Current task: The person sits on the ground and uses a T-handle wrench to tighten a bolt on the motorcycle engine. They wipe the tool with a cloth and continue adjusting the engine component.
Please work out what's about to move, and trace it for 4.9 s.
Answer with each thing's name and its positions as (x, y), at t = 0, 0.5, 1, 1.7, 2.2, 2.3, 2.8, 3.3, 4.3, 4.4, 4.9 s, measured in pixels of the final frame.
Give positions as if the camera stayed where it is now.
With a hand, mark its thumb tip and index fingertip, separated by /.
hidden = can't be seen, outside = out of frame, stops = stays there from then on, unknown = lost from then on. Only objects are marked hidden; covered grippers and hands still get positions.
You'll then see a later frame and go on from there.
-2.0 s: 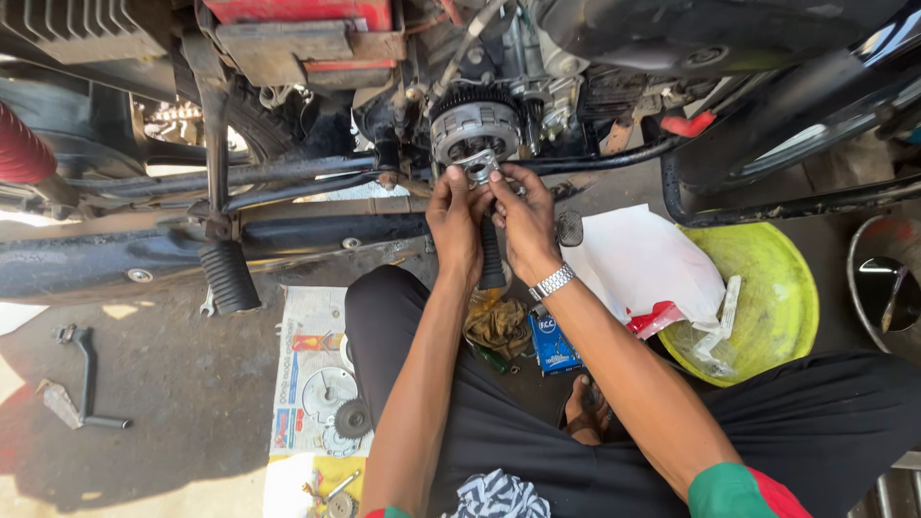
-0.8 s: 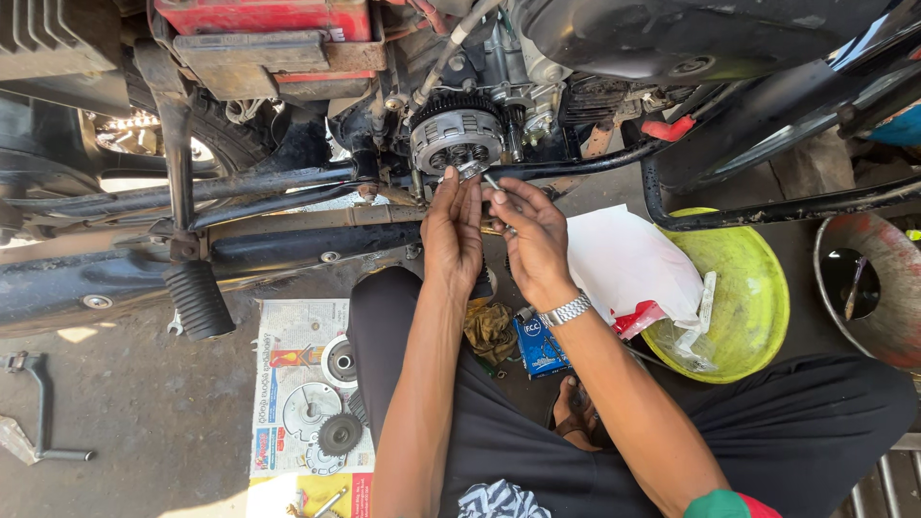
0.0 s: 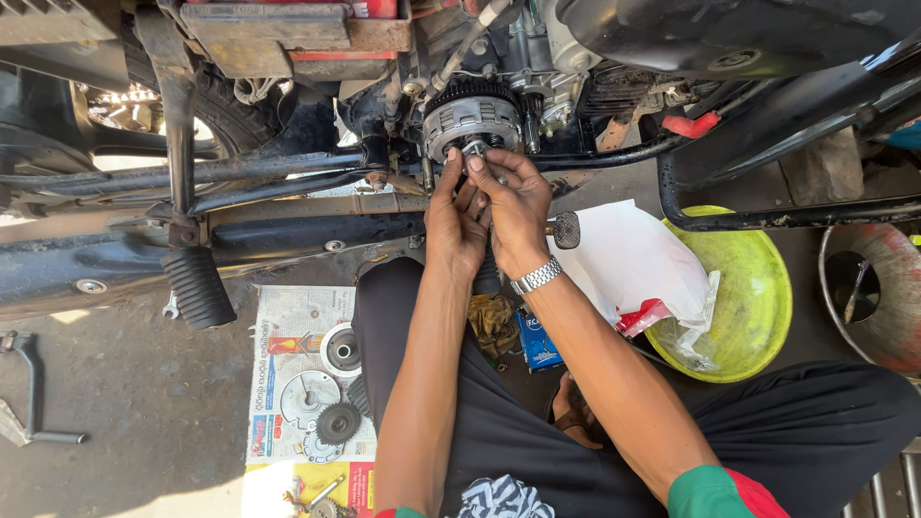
silver clutch bolt: hidden hidden (491, 199) (491, 192) (486, 189) (483, 190) (493, 221) (496, 199) (502, 159) (502, 155) (504, 151)
silver clutch bolt: hidden hidden hidden (492, 203) (490, 203) (487, 204) (481, 203) (470, 200) hidden hidden hidden
left hand: (451, 156)/(467, 163) (450, 156)/(470, 162) (450, 154)/(472, 165) (453, 150)/(465, 170) (450, 151)/(461, 176) (451, 152)/(458, 177) (436, 169)/(483, 162) (456, 190)/(477, 170) stops
right hand: (475, 164)/(485, 158) (482, 160)/(481, 153) (486, 159)/(476, 157) (496, 151)/(473, 158) (494, 149)/(471, 162) (496, 150)/(468, 166) (482, 192)/(466, 172) (528, 168)/(510, 169) (500, 167)/(507, 162) (500, 161)/(505, 157) (507, 157)/(500, 163)

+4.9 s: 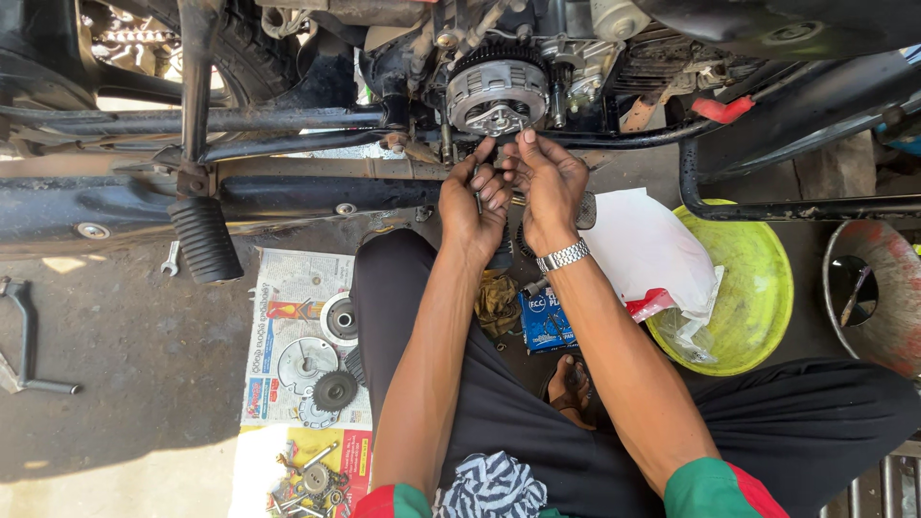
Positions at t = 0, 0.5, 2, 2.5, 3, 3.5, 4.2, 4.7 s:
silver clutch bolt: (521, 127) (515, 132) (497, 135) (502, 138) (500, 136) (500, 133) (506, 134) (512, 132)
left hand: (470, 157)/(492, 140) (464, 158)/(489, 143) (444, 163)/(469, 149) (447, 163)/(470, 150) (449, 161)/(476, 148) (452, 160)/(476, 147) (452, 160)/(477, 148) (468, 157)/(484, 148)
right hand: (525, 133)/(516, 139) (525, 133)/(504, 138) (497, 139)/(484, 146) (504, 140)/(489, 149) (503, 139)/(489, 149) (514, 137)/(493, 151) (518, 134)/(489, 154) (523, 129)/(509, 144)

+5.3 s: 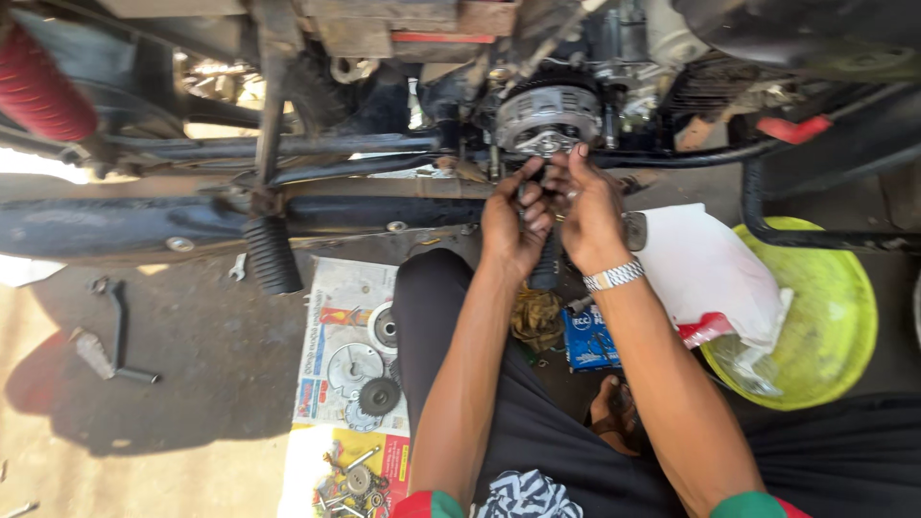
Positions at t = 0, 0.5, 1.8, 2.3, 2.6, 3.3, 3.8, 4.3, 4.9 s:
silver clutch bolt: hidden hidden (537, 206) (532, 163) (540, 160) (538, 156) (537, 155) hidden hidden
left hand: (518, 173)/(536, 164) (511, 175)/(532, 164) (545, 206)/(548, 184) (519, 177)/(534, 160) (517, 168)/(541, 157) (514, 168)/(537, 159) (507, 169)/(517, 156) (532, 147)/(540, 144) (544, 138)/(546, 135)
right hand: (582, 148)/(559, 163) (571, 146)/(550, 161) (546, 222)/(535, 215) (532, 174)/(536, 168) (540, 169)/(546, 160) (540, 161)/(528, 168) (544, 158)/(528, 168) (570, 127)/(546, 138) (570, 130)/(551, 135)

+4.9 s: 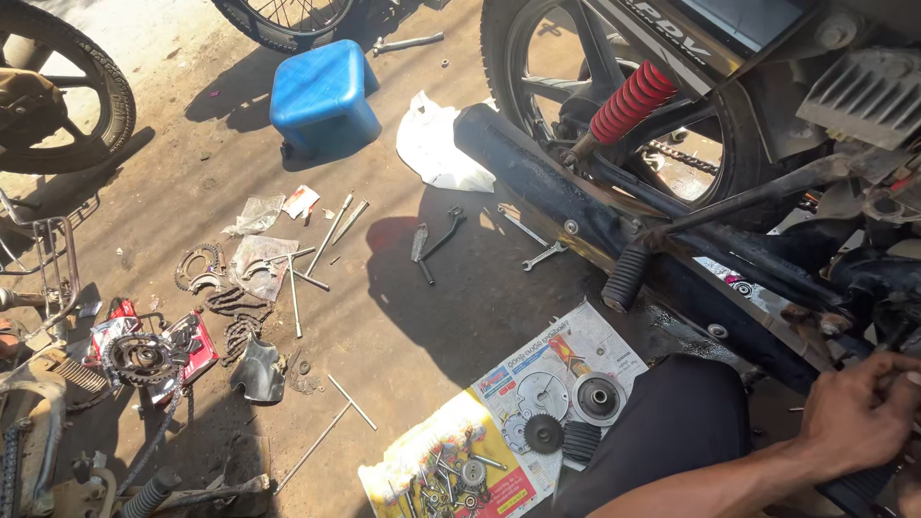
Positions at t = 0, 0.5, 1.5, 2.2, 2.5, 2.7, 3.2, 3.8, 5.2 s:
silver clutch bolt: (799, 409) (800, 409) (803, 409) hidden hidden hidden hidden (869, 404) (859, 368)
left hand: (908, 380)/(909, 379) (918, 390)/(917, 387) outside (883, 385)/(903, 388) (884, 381)/(895, 383) (874, 381)/(882, 376) (845, 379)/(835, 346) (851, 401)/(863, 402) (825, 343)/(859, 365)
right hand: outside/(900, 385) outside/(912, 390) outside (892, 397)/(878, 387) (885, 399)/(877, 389) (884, 404)/(862, 393) (825, 437)/(836, 399) (866, 420)/(890, 407) (865, 373)/(855, 365)

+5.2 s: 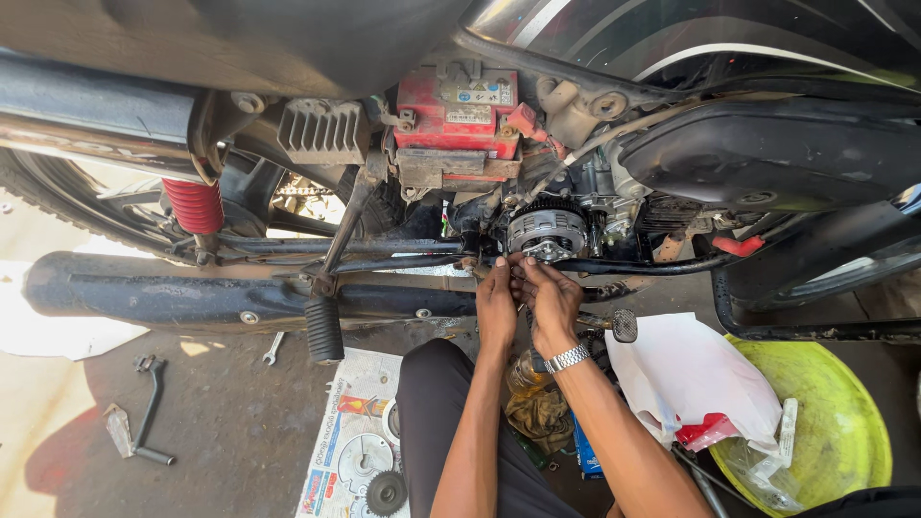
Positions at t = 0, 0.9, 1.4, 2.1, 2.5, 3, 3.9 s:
left hand: (499, 259)/(524, 258) (498, 258)/(518, 258) (474, 258)/(499, 263) (470, 261)/(497, 265) (458, 271)/(487, 275) (459, 269)/(488, 271) (498, 252)/(510, 266)
right hand: (527, 262)/(521, 260) (525, 266)/(520, 263) (522, 262)/(513, 266) (520, 255)/(504, 263) (524, 257)/(502, 261) (526, 254)/(509, 261) (555, 275)/(550, 278)

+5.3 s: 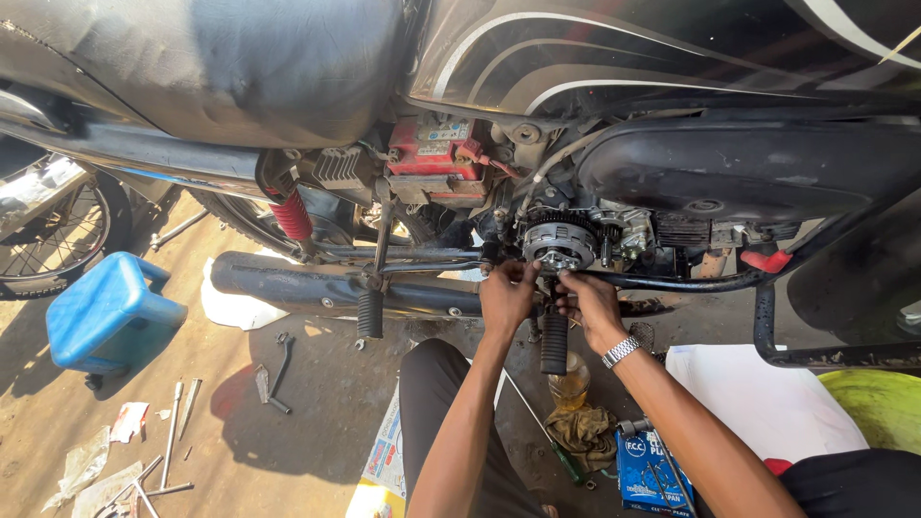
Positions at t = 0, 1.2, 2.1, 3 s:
left hand: (536, 263)/(528, 272) (548, 262)/(546, 275) (560, 238)/(578, 254) (552, 264)/(559, 277)
right hand: (560, 272)/(555, 276) (573, 258)/(567, 269) (603, 244)/(589, 256) (584, 258)/(574, 267)

